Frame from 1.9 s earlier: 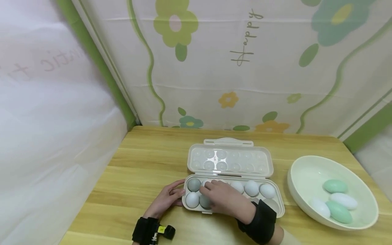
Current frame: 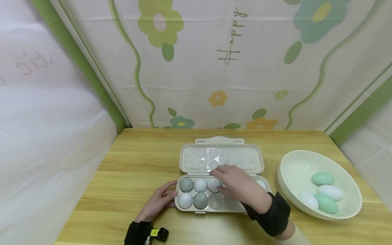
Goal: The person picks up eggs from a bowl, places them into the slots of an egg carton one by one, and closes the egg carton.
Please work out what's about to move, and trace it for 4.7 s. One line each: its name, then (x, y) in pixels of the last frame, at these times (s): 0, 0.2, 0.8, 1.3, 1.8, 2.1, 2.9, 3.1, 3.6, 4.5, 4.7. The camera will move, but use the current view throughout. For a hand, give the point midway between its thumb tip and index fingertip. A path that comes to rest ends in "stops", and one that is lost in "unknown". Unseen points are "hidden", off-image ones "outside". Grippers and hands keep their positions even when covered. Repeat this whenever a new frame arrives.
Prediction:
white egg: (309, 201) (309, 201) (309, 201) (309, 201) (309, 201) (309, 201) (309, 199) (304, 194) (304, 187) (272, 181) (259, 186)
right hand: (216, 184) (225, 178) (260, 176) (288, 182) (305, 191) (306, 193) (307, 198) (305, 197) (304, 191) (273, 183) (259, 188)

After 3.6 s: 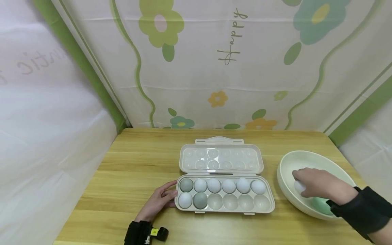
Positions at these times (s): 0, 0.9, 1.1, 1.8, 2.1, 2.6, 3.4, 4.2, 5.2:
white egg: (303, 187) (271, 181) (258, 186) (228, 199) (219, 199) (214, 201) stops
right hand: (303, 191) (272, 183) (258, 189) (229, 198) (220, 199) (214, 201) (214, 203) (243, 196) (292, 185)

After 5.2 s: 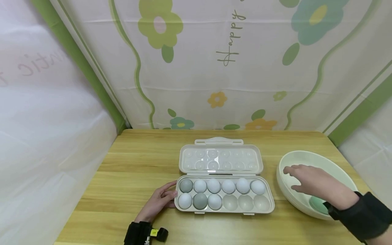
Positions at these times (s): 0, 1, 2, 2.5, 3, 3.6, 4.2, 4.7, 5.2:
mint green egg: hidden hidden (320, 181) (316, 178) (308, 172) (287, 172) (254, 188) (232, 198) (229, 201)
right hand: (291, 185) (306, 180) (320, 177) (312, 176) (307, 173) (286, 172) (253, 190) (234, 199) (229, 203)

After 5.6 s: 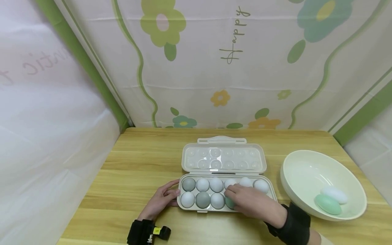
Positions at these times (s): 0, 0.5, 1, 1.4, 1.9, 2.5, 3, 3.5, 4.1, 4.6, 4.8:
right hand: (232, 205) (231, 204) (236, 203) (254, 199) (275, 193) (288, 190) (301, 190) (312, 196) (322, 199) (326, 198) (326, 198)

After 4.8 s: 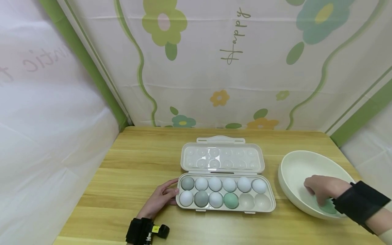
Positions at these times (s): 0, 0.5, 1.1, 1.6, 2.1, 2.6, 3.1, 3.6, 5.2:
mint green egg: (325, 203) (319, 195) (309, 183) (300, 180) (281, 185) (255, 195) (247, 200) stops
right hand: (323, 198) (320, 192) (309, 184) (299, 183) (280, 190) (256, 198) (246, 203) (245, 203) (313, 184)

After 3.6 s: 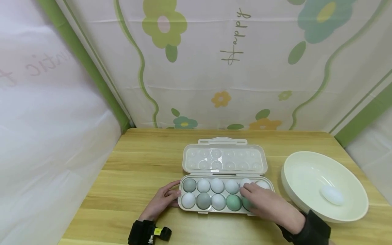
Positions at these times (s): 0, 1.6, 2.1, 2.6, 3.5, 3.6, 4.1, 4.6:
white egg: (332, 195) (332, 195) (332, 195) (323, 191) (313, 185) (310, 183) (299, 182) (275, 195)
right hand: (248, 205) (317, 186) unknown

